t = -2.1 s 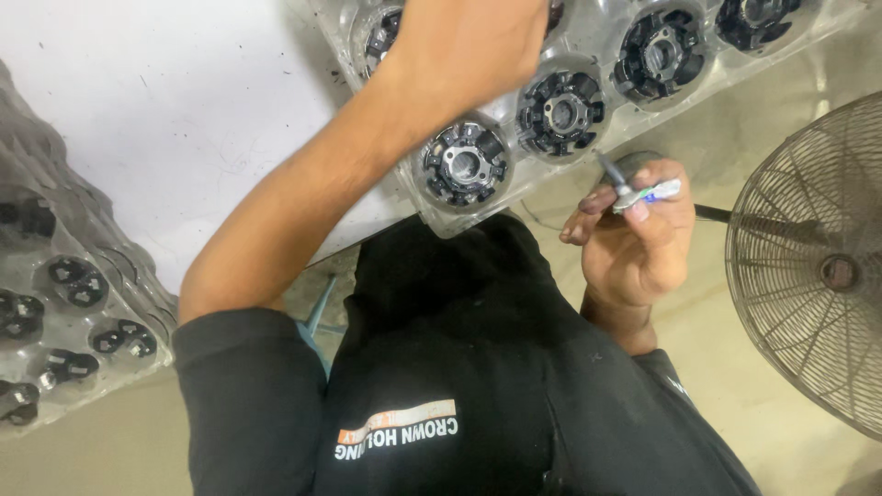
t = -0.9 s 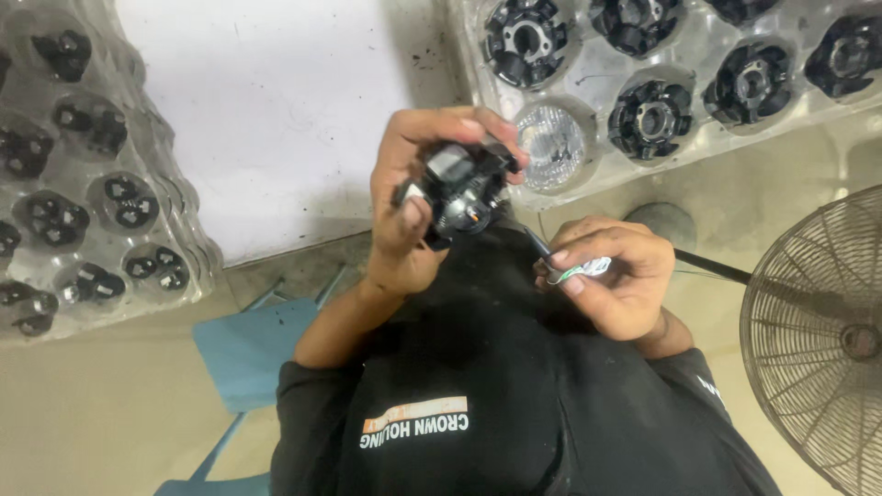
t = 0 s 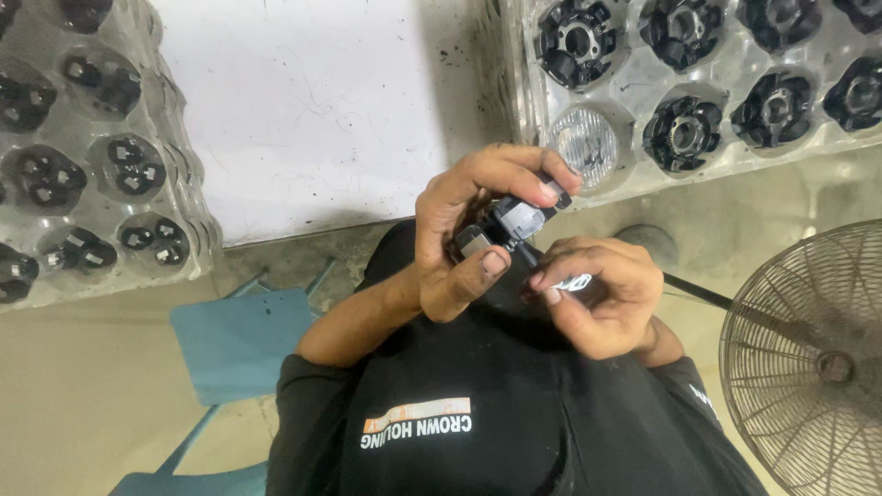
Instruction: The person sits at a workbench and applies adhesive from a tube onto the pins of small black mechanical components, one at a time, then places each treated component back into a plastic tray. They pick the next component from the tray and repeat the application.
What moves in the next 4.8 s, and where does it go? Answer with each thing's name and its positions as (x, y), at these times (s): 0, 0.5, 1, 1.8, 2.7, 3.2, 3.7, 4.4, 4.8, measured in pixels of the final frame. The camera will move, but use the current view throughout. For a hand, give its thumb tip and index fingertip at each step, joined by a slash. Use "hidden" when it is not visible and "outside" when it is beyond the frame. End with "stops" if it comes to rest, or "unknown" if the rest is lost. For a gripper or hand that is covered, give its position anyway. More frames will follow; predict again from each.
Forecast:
black ring-shaped stator: (510, 220) (503, 216) (498, 207) (501, 196) (504, 188) (548, 139) (598, 150) (590, 155) (590, 155)
black ring-shaped stator: (682, 134) (682, 134) (682, 134) (682, 134) (682, 134) (682, 134) (682, 134) (747, 218) (779, 207)
squeezed, rolled-up adhesive tube: (557, 278) (559, 288) (560, 290) (569, 277) (570, 263) (686, 257) (779, 233) (792, 211) (780, 258)
left hand: (497, 257)/(537, 195) (491, 247)/(532, 184) (478, 236)/(518, 182) (449, 164)/(510, 153) (455, 148)/(519, 147) (514, 98)/(554, 88) (592, 155)/(616, 125) (715, 270)/(702, 209) (730, 236)/(730, 163)
right hand: (556, 286)/(546, 280) (559, 292)/(548, 285) (558, 290)/(545, 286) (554, 271)/(549, 265) (565, 265)/(554, 261) (673, 257)/(674, 249) (772, 233)/(773, 228) (786, 220)/(785, 202) (779, 262)/(769, 252)

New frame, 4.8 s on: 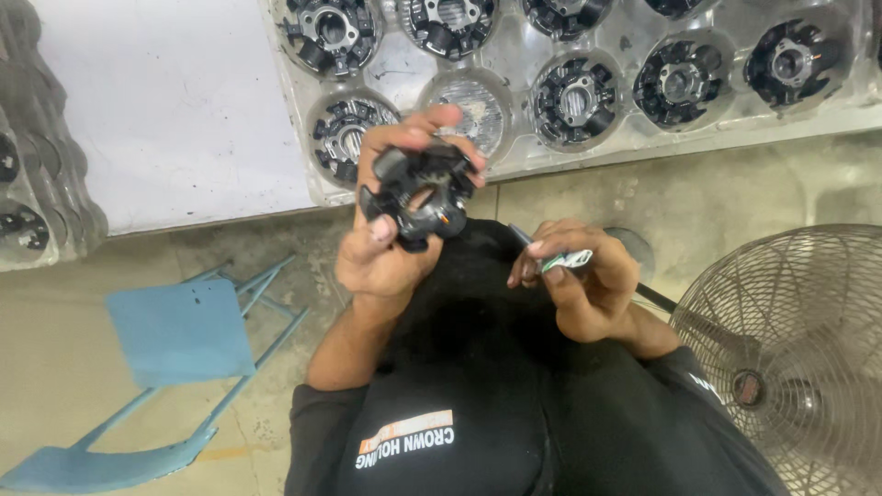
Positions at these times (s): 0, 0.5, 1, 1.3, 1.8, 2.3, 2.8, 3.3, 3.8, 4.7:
black ring-shaped stator: (420, 196) (490, 229) (486, 218) (490, 216) (503, 219) (503, 218) (504, 230) (501, 231) (499, 232) (476, 134)
squeezed, rolled-up adhesive tube: (555, 258) (551, 288) (546, 283) (546, 287) (553, 294) (567, 289) (576, 305) (571, 302) (572, 301) (622, 273)
left hand: (387, 228)/(420, 148) (475, 267)/(505, 196) (472, 242)/(505, 189) (472, 238)/(507, 186) (481, 238)/(515, 185) (464, 219)/(504, 175) (457, 189)/(518, 181) (464, 195)/(516, 183) (462, 196)/(514, 187) (464, 93)/(472, 77)
right hand: (555, 263)/(543, 250) (544, 290)/(535, 284) (540, 285)/(526, 283) (541, 289)/(528, 287) (551, 294)/(535, 294) (559, 283)/(543, 283) (560, 300)/(555, 301) (562, 298)/(551, 301) (557, 301)/(553, 309) (612, 275)/(602, 266)

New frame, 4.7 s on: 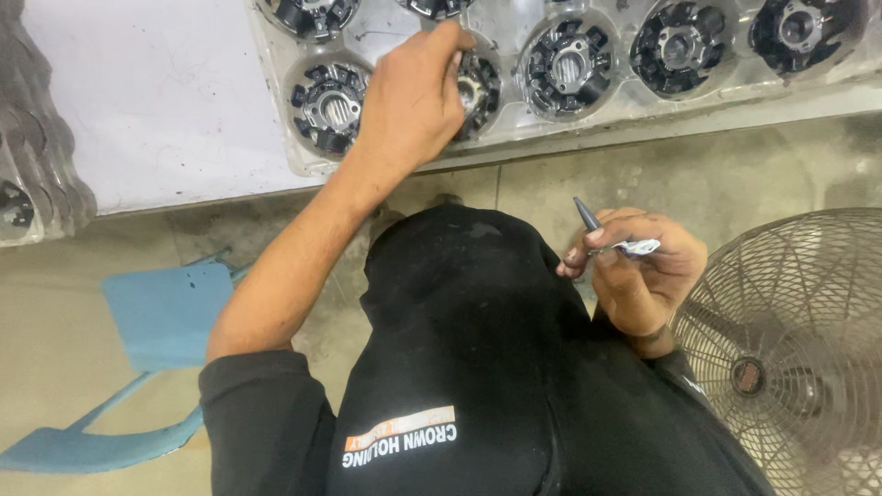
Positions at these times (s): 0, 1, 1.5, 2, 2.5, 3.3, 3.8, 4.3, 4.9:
black ring-shaped stator: (568, 68) (521, 172) (546, 195) (535, 217) (538, 221) (535, 221) (533, 223) stops
squeezed, rolled-up adhesive tube: (620, 244) (695, 282) (588, 289) (574, 289) (570, 299) (571, 313) (591, 330) (601, 321) (589, 319)
left hand: (456, 55)/(464, 37) (519, 247)/(501, 119) (517, 226)/(572, 155) (502, 263)/(564, 192) (493, 253)/(563, 197) (485, 228)/(550, 184) (482, 192)/(546, 175) (492, 205)/(552, 174) (503, 203)/(558, 177)
right hand: (610, 246)/(599, 237) (676, 288)/(672, 271) (585, 286)/(575, 281) (570, 292)/(555, 280) (567, 299)/(551, 297) (566, 307)/(553, 309) (572, 310)/(568, 304) (584, 306)/(575, 316) (577, 314)/(565, 317)

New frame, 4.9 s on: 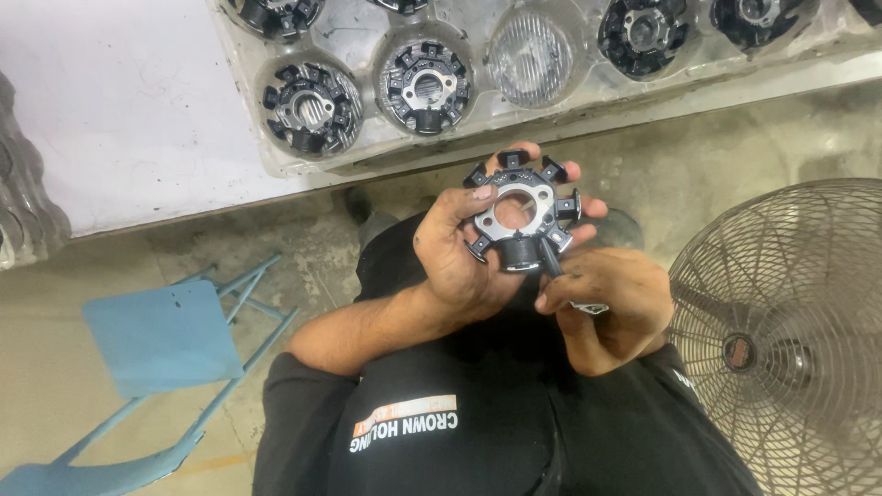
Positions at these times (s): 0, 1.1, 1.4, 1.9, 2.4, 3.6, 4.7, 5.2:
black ring-shaped stator: (517, 211) (526, 59) (549, 52) stops
squeezed, rolled-up adhesive tube: (576, 299) (663, 263) (666, 244) (499, 183) (236, 222) (56, 322) hidden hidden
left hand: (482, 189)/(534, 160) (509, 4)/outside (553, 42)/(560, 17) (490, 201)/(481, 166) (252, 231)/(233, 221) (70, 314)/(68, 313) (111, 376)/(107, 375) (91, 387)/(89, 386)
right hand: (565, 295)/(552, 298) (652, 267)/(640, 265) (647, 239)/(648, 231) (500, 215)/(479, 165) (258, 233)/(235, 226) (32, 331)/(22, 320) unknown

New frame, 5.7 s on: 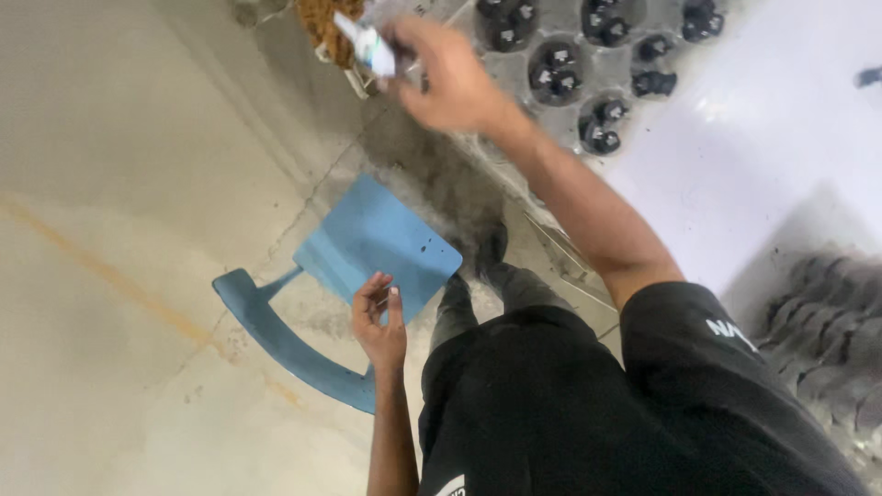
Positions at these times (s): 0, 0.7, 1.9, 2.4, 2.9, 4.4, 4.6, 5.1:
full blue and white adhesive tube: (371, 48) (666, 343) outside outside outside outside outside outside
left hand: (394, 286)/(379, 269) (650, 331)/(629, 294) outside unknown
right hand: (371, 74)/(370, 36) (645, 353)/(681, 332) outside outside outside outside outside outside

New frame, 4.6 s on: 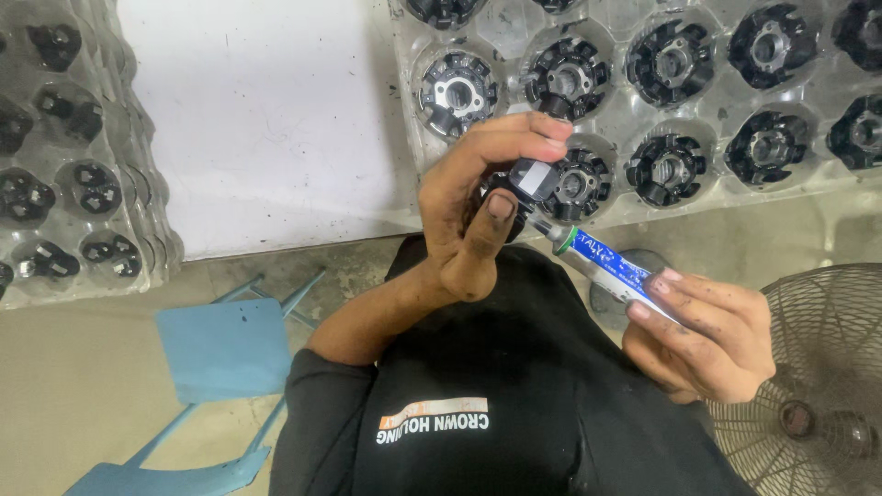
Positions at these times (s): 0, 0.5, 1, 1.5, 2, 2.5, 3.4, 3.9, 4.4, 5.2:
full blue and white adhesive tube: (609, 269) (619, 267) (620, 269) (625, 271) (621, 263) (620, 265) (687, 275) (784, 279) (825, 262) (650, 242)
black ring-shaped stator: (515, 186) (520, 190) (522, 185) (501, 181) (506, 188) (505, 182) (534, 117) (594, 31) outside hidden
black ring-shaped stator: hidden hidden hidden hidden hidden hidden hidden hidden outside (580, 168)
left hand: (497, 195)/(544, 148) (501, 195)/(549, 152) (502, 191)/(548, 149) (450, 175)/(497, 139) (448, 171)/(503, 140) (448, 161)/(504, 134) (492, 72)/(552, 61) unknown
right hand: (642, 300)/(642, 303) (639, 299)/(655, 302) (638, 302)/(655, 304) (652, 298)/(668, 311) (654, 295)/(667, 300) (646, 293)/(666, 300) (724, 286)/(748, 302) (800, 298)/(835, 311) (830, 295)/(850, 287) (676, 294)/(704, 265)

